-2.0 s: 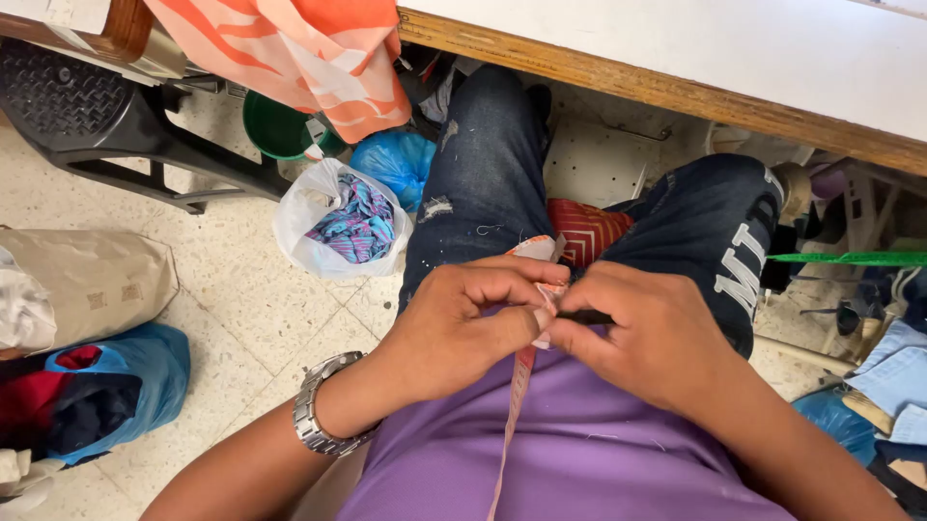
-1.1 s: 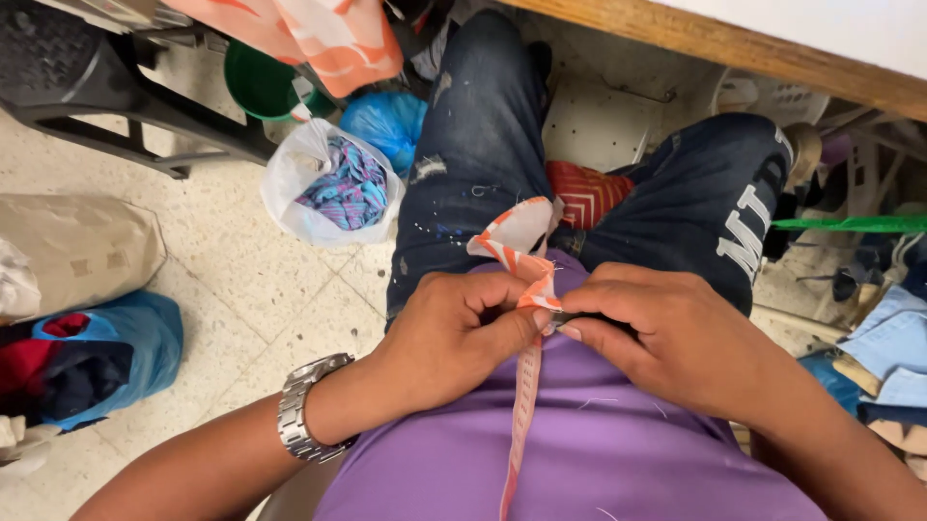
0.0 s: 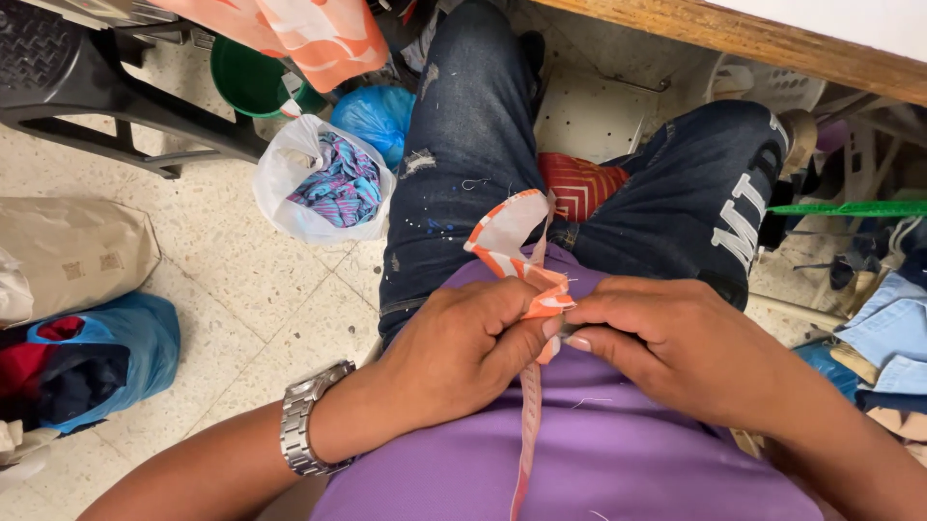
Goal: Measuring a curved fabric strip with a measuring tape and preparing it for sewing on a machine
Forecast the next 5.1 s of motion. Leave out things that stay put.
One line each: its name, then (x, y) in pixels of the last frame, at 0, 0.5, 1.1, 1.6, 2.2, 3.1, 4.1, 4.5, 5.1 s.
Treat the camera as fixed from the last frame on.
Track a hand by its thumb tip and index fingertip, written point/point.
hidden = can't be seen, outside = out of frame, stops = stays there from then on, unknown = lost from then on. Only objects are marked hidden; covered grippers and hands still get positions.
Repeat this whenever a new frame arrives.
curved orange and white fabric strip: (521, 263) (529, 266) (539, 253) (539, 230) (539, 222) (538, 224) (493, 178) (516, 194) (498, 197)
thin metal blade with red end: (569, 330) (574, 345) (623, 299) (649, 200) hidden hidden (582, 272) hidden hidden
left hand: (548, 327)/(544, 338) (559, 329)/(547, 343) (543, 276)/(559, 256) (530, 217)/(552, 209) (528, 235)/(517, 173) (530, 239)/(513, 183) (481, 187)/(454, 134) (522, 216)/(494, 152) (490, 204)/(482, 136)
right hand: (578, 343)/(552, 321) (589, 362)/(552, 328) (613, 320)/(600, 286) (592, 207)/(571, 180) (595, 225)/(581, 211) (582, 244)/(570, 241) (568, 271)/(549, 259) (539, 216)/(544, 207) (556, 240)/(556, 232)

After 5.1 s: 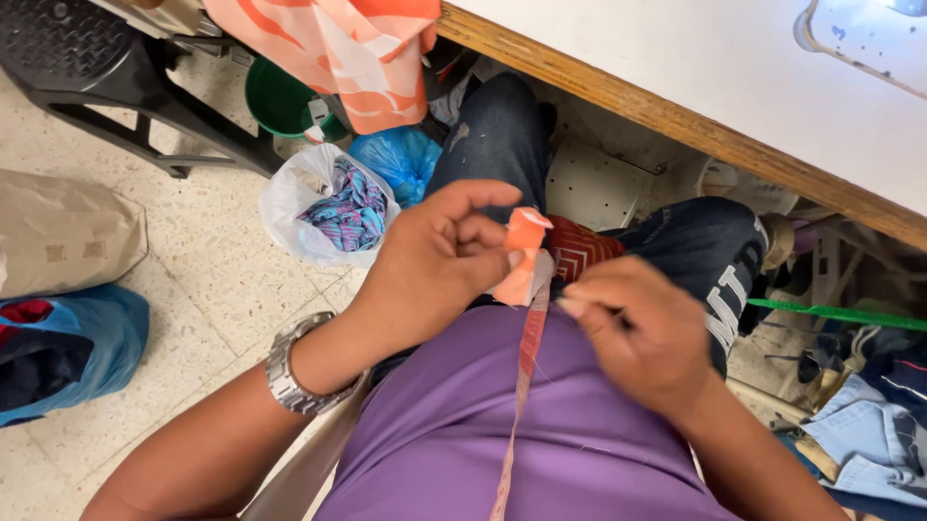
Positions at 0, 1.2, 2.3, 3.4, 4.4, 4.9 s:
curved orange and white fabric strip: (521, 255) (558, 262) (540, 323) (537, 313) (552, 338) (566, 344)
thin metal blade with red end: hidden (650, 256) (579, 358) (559, 346) (586, 366) (633, 354)
left hand: (513, 261)/(515, 199) (572, 299)/(543, 305) (553, 363)/(569, 352) (570, 397)/(587, 382) (556, 376)/(581, 354) (548, 379)/(578, 356)
right hand: (568, 302)/(568, 294) (598, 237)/(608, 231) (616, 355)/(605, 347) (589, 351)/(581, 334) (626, 352)/(611, 346) (677, 347)/(655, 348)

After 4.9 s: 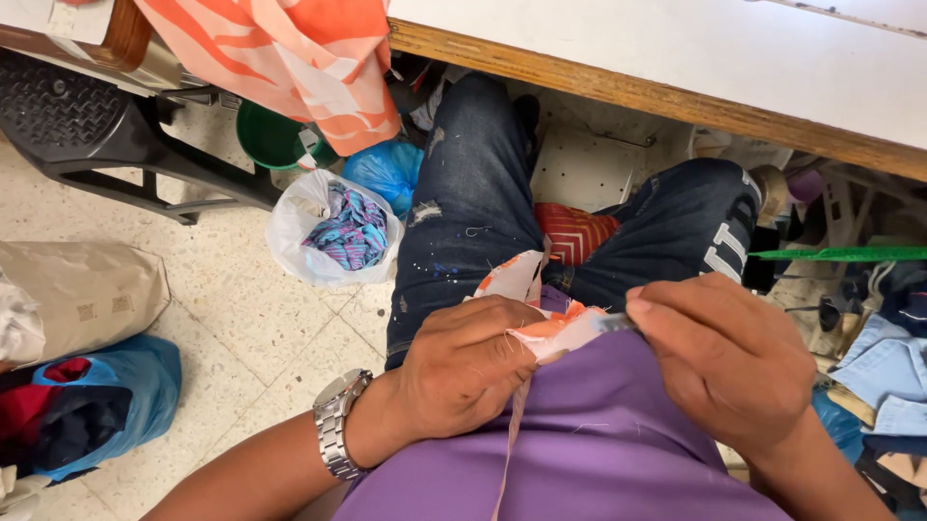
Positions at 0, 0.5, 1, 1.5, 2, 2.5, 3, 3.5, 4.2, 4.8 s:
curved orange and white fabric strip: (545, 321) (541, 331) (547, 335) (550, 342) (558, 333) (549, 318) (549, 333) (543, 362) (533, 340) (533, 338)
thin metal blade with red end: (616, 323) (579, 348) (591, 350) (580, 313) (602, 345) (631, 387) (617, 360) (639, 355) (593, 387) (624, 339)
left hand: (531, 356)/(559, 331) (526, 363)/(566, 349) (520, 370)/(566, 347) (524, 382)/(566, 344) (548, 361)/(572, 329) (544, 356)/(569, 319) (542, 362)/(533, 330) (553, 346)/(572, 325) (562, 343)/(572, 327) (537, 311)/(552, 335)
right hand: (656, 309)/(635, 313) (609, 331)/(593, 326) (619, 343)/(605, 332) (631, 311)/(598, 306) (629, 320)/(612, 300) (588, 373)/(592, 332) (602, 318)/(572, 318) (582, 344)/(583, 335) (563, 347)/(578, 320) (592, 310)/(575, 284)

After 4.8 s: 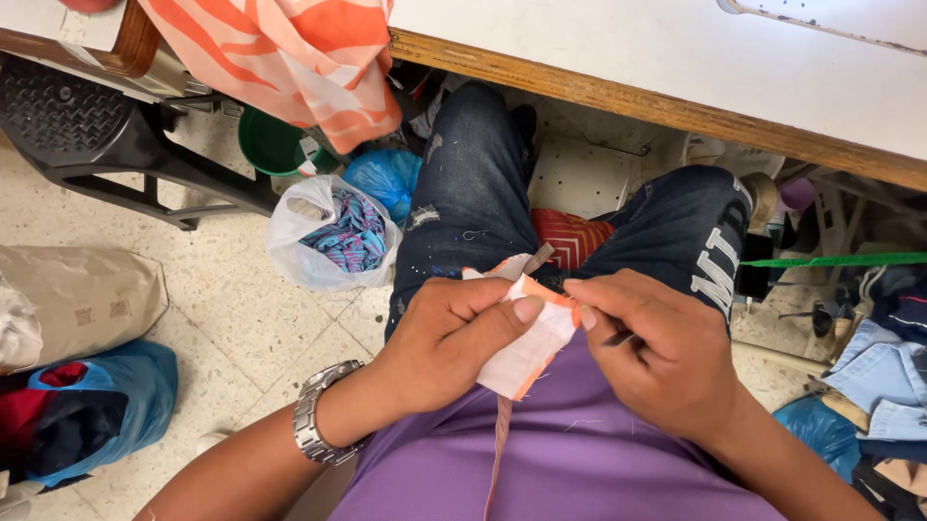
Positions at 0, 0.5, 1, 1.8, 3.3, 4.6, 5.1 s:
curved orange and white fabric strip: (530, 336) (521, 339) (533, 331) (521, 320) (524, 330) (511, 321) (515, 285)
thin metal blade with red end: (618, 337) (572, 359) hidden hidden (574, 357) hidden (768, 260)
small white fabric scrap: hidden hidden hidden hidden (549, 309) (700, 226) hidden
left hand: (534, 309)/(548, 333) (543, 309)/(551, 330) (537, 302)/(560, 298) (541, 313)/(558, 310) (540, 316)/(552, 303) (518, 280)/(534, 313) (524, 249)/(536, 274)
right hand: (588, 309)/(571, 284) (548, 323)/(552, 286) (581, 310)/(578, 292) (594, 310)/(586, 283) (546, 329)/(558, 288) (724, 227)/(719, 231) (751, 265)/(771, 246)

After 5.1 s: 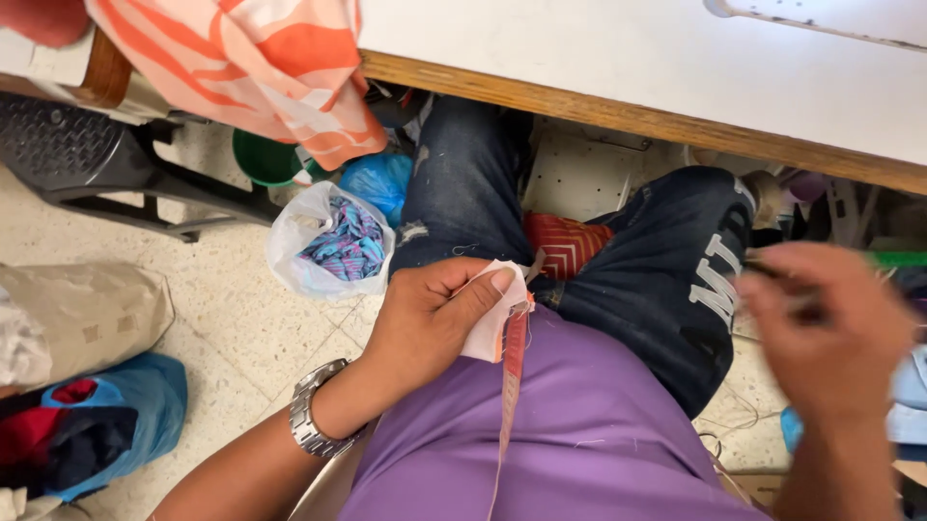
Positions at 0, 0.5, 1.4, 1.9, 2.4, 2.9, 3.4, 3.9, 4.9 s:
curved orange and white fabric strip: (498, 313) (530, 316) outside outside outside outside outside outside outside
thin metal blade with red end: (768, 272) (829, 177) outside (623, 70) (605, 103) (658, 94) (654, 98) (651, 108) outside
left hand: (506, 276)/(521, 300) (539, 324)/(539, 295) outside unknown
right hand: (749, 277)/(770, 258) (601, 292)/(576, 278) outside outside/(605, 6) (593, 50)/(601, 30) (578, 106)/(581, 60) (583, 102)/(579, 60) (604, 93)/(577, 68) (675, 5)/outside

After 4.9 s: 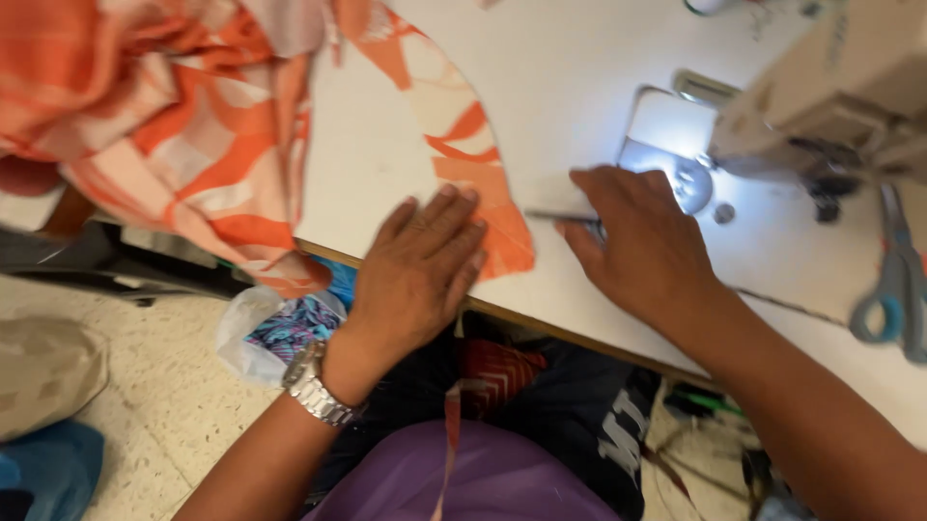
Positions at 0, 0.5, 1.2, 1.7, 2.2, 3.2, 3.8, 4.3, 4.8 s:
curved orange and white fabric strip: (455, 127) (455, 127) (406, 160) (381, 164) (398, 153) (443, 144) (466, 126) (474, 126) (461, 114)
thin metal blade with red end: (582, 220) (625, 205) stops
pink measuring tape: (452, 423) (452, 423) (460, 423) (508, 412) (454, 397) stops
left hand: (481, 254)/(485, 222) (480, 253)/(483, 224) (481, 265)/(484, 236) (496, 272)/(487, 227) (457, 252)/(470, 224) (369, 82)/(363, 68) (394, 37)/(410, 3) (405, 78)/(389, 77) (465, 197)/(469, 169)
right hand: (569, 237)/(576, 182) (659, 478)/(679, 500) (613, 517)/(602, 468) (575, 471)/(574, 436) (518, 240)/(520, 232) (536, 253)/(517, 242) (518, 260)/(516, 243) (509, 270)/(516, 256) (505, 279)/(505, 259)

